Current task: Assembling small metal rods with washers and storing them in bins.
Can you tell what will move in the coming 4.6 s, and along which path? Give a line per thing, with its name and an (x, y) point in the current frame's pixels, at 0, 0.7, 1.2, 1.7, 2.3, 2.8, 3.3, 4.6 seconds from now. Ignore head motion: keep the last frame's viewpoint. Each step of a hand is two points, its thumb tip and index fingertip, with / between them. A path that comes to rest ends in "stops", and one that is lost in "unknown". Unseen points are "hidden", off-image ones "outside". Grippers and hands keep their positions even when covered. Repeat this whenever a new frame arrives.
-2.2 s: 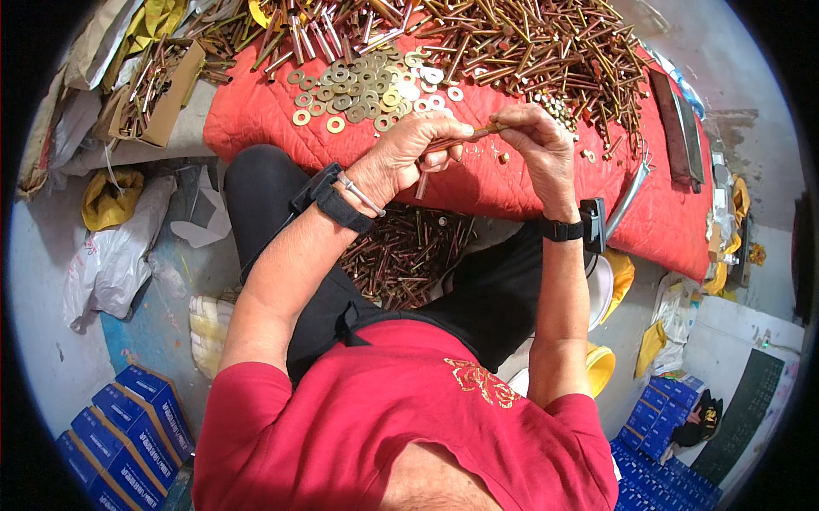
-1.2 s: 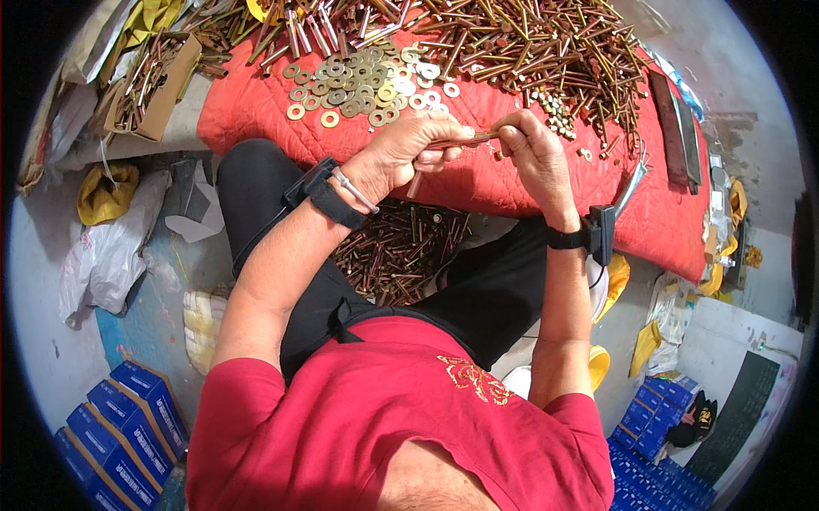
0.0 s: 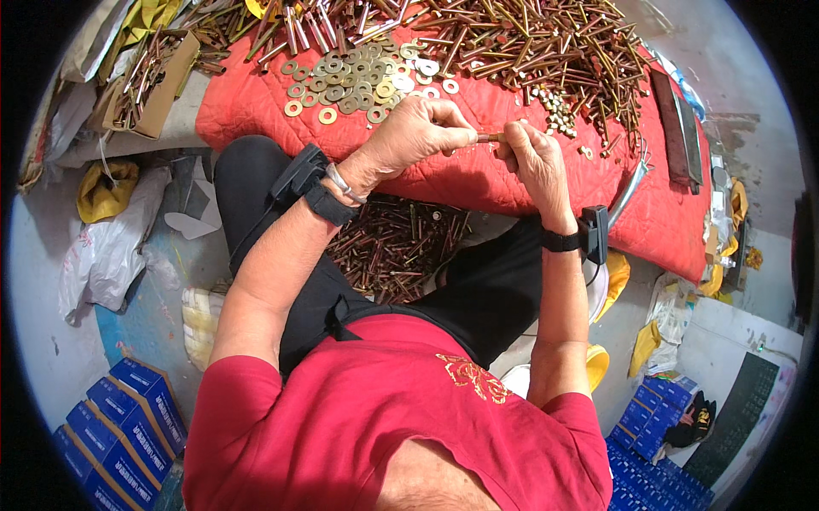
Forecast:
right hand: (506, 129)/(497, 142) (502, 130)/(500, 129) (502, 134)/(502, 129) (503, 126)/(499, 129) (500, 137)/(504, 131) (510, 127)/(503, 111) (495, 130)/(497, 106) (494, 125)/(496, 100)

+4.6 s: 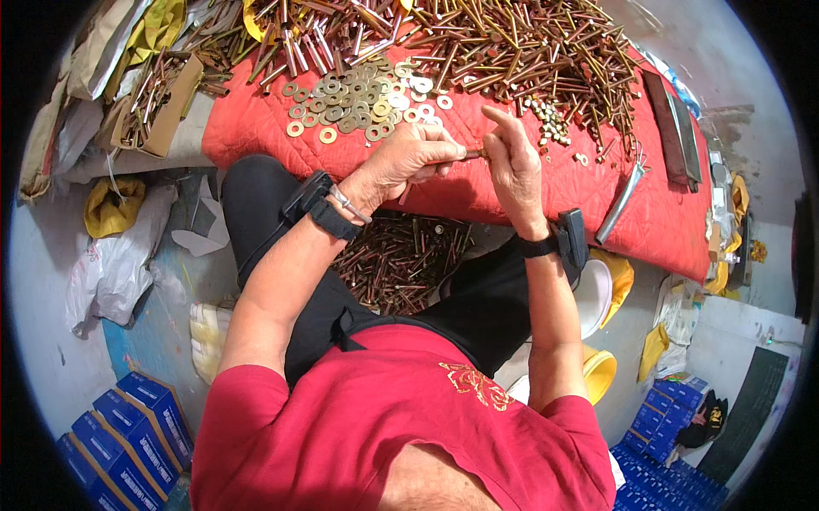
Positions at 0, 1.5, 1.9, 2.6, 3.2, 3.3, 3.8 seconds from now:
copper-colored metal sleeve: (404, 192) (414, 156) (405, 122) (401, 128) (429, 117) stops
threaded metal rod: hidden hidden (524, 84) (473, 152) stops
flat metal washer: hidden hidden hidden (458, 147) (461, 157) (465, 158) (477, 168)
left hand: (459, 147)/(455, 154) (422, 136)/(436, 105) (394, 90)/(397, 89) (413, 103)/(432, 112) (411, 97)/(423, 95) stops
right hand: (487, 138)/(488, 113) (515, 90)/(511, 78) (521, 90)/(527, 85) (479, 157)/(478, 148) (472, 160)/(464, 148) (473, 160)/(466, 147) (467, 143)/(463, 125)

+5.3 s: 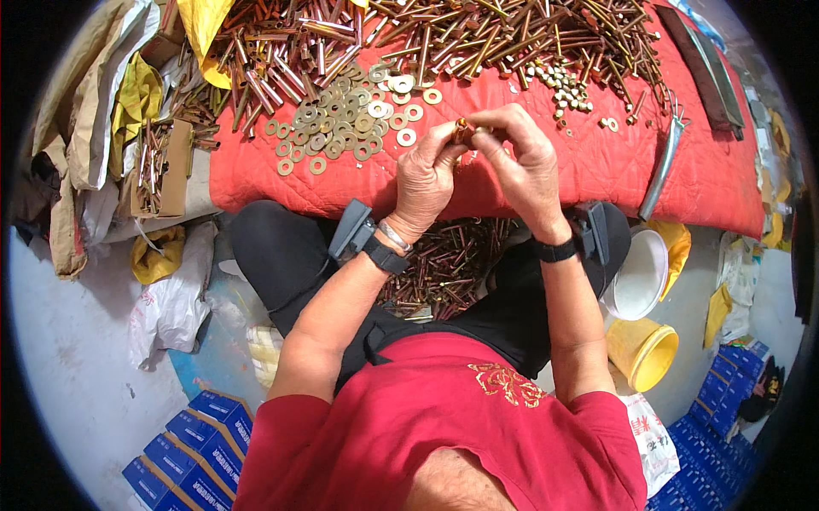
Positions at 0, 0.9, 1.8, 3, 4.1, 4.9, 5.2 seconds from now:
copper-colored metal sleeve: (461, 130) (440, 93) (472, 163) (464, 169) (449, 174) (477, 163) (472, 161)
threaded metal rod: (465, 143) hidden (489, 156) (479, 164) (468, 164) (487, 160) (485, 156)
left hand: (462, 144)/(461, 125) (440, 114)/(456, 118) (465, 164)/(471, 174) (457, 167)/(467, 182) (452, 160)/(465, 189) (467, 169)/(467, 170) (468, 170)/(463, 161)
right hand: (484, 135)/(481, 119) (500, 119)/(493, 107) (504, 147)/(505, 158) (496, 155)/(493, 153) (499, 154)/(494, 145) (507, 149)/(506, 152) (501, 148)/(505, 157)

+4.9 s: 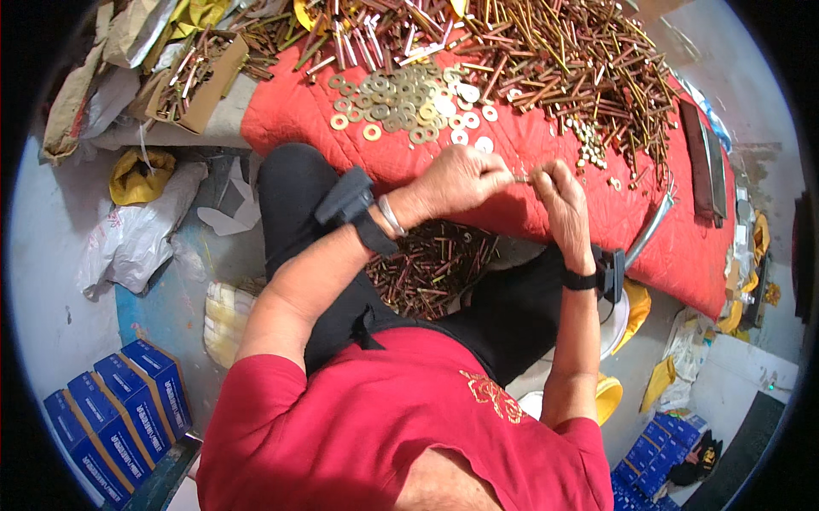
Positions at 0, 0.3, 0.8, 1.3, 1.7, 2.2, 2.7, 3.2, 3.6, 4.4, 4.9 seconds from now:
copper-colored metal sleeve: (514, 179) (513, 175) (488, 189) (496, 191) (491, 187) (490, 187) (484, 177) (487, 189) (481, 180) (441, 241) hidden
threaded metal rod: (522, 179) (522, 175) (511, 190) (514, 196) (504, 191) (502, 189) (490, 178) (495, 189) (489, 180) (447, 241) hidden
left hand: (506, 180)/(503, 182) (509, 181)/(505, 172) (503, 181)/(496, 204) (498, 196)/(500, 185) (488, 194)/(488, 191) (483, 190)/(482, 192) (482, 182)/(476, 188) (486, 187)/(476, 194) (479, 181)/(473, 188) (456, 134)/(426, 132) (368, 46)/(343, 49)
right hand: (540, 176)/(538, 178) (536, 173)/(534, 181) (530, 197)/(537, 189) (531, 194)/(536, 192) (518, 189)/(523, 161) (512, 174)/(518, 148) (503, 173)/(510, 144) (507, 168)/(503, 147) (492, 166)/(488, 152) (519, 155)/(517, 145) (531, 96)/(557, 77)

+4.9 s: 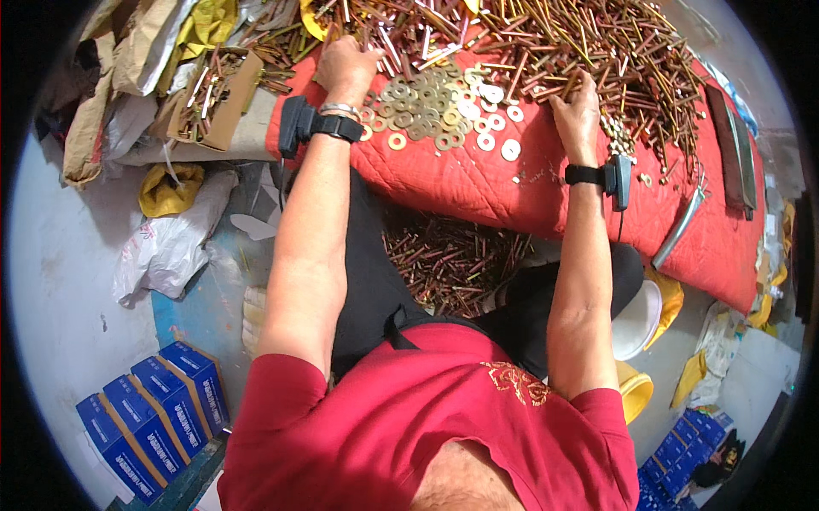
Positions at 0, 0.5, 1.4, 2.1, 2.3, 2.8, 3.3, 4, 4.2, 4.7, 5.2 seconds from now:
pair of copper-colored sleeves: hidden (410, 57) (466, 125) (485, 144) (466, 137) (489, 124) (494, 95) (534, 144) (532, 143) (525, 122) (529, 181)
threaded metal rod: (575, 88) (527, 157) (523, 176) (516, 165) (519, 171) (506, 153) (508, 121) (535, 163) (531, 161) (526, 141) (543, 177)
flat metal washer: (511, 149) (511, 149) (517, 183) hidden hidden hidden hidden hidden hidden hidden hidden
left hand: (383, 51)/(358, 56) (416, 53)/(414, 53) (467, 121)/(474, 115) (492, 142)/(489, 135) (473, 134)/(471, 125) (491, 122)/(494, 116) (507, 110)/(502, 107) (533, 159)/(527, 146) (528, 158)/(526, 147) (525, 132)/(531, 132) (518, 186)/(523, 197)
right hand: (554, 91)/(579, 70) (535, 165)/(530, 145) (529, 183)/(526, 177) (523, 169)/(522, 155) (535, 146)/(536, 133) (546, 129)/(516, 109) (560, 177)/(569, 175) (538, 158)/(549, 153) (534, 157)/(546, 155) (576, 149)/(572, 144) (574, 169)/(568, 157)

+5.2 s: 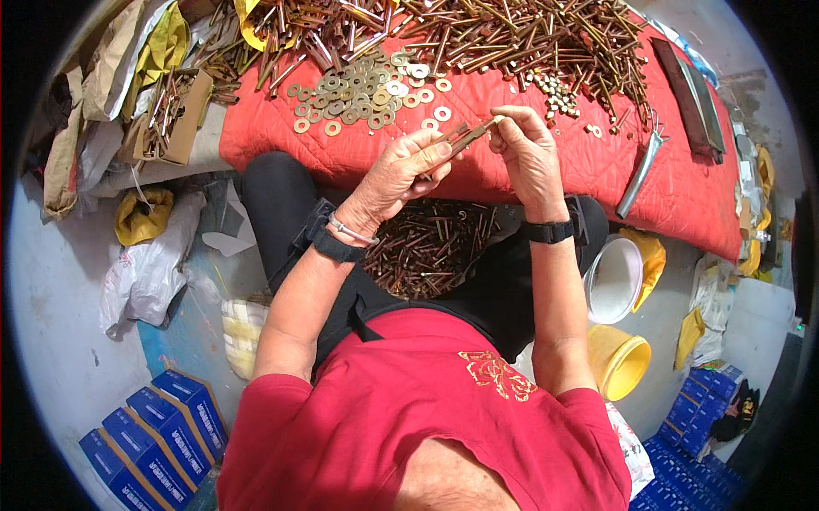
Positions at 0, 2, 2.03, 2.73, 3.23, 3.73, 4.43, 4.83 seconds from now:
pair of copper-colored sleeves: (458, 139) (452, 145) (452, 145) (450, 137) (448, 139) (444, 139) stops
threaded metal rod: (473, 134) (478, 155) (480, 155) (476, 144) (474, 147) (467, 147) (467, 150) (463, 144)
small hex nut: (498, 119) hidden hidden (497, 136) hidden hidden hidden hidden
right hand: (505, 122)/(497, 112) (505, 148)/(502, 150) (504, 148)/(502, 151) (498, 129)/(500, 100) (495, 129)/(497, 98) (491, 137)/(494, 102) (493, 129)/(493, 105) (487, 125)/(486, 102)

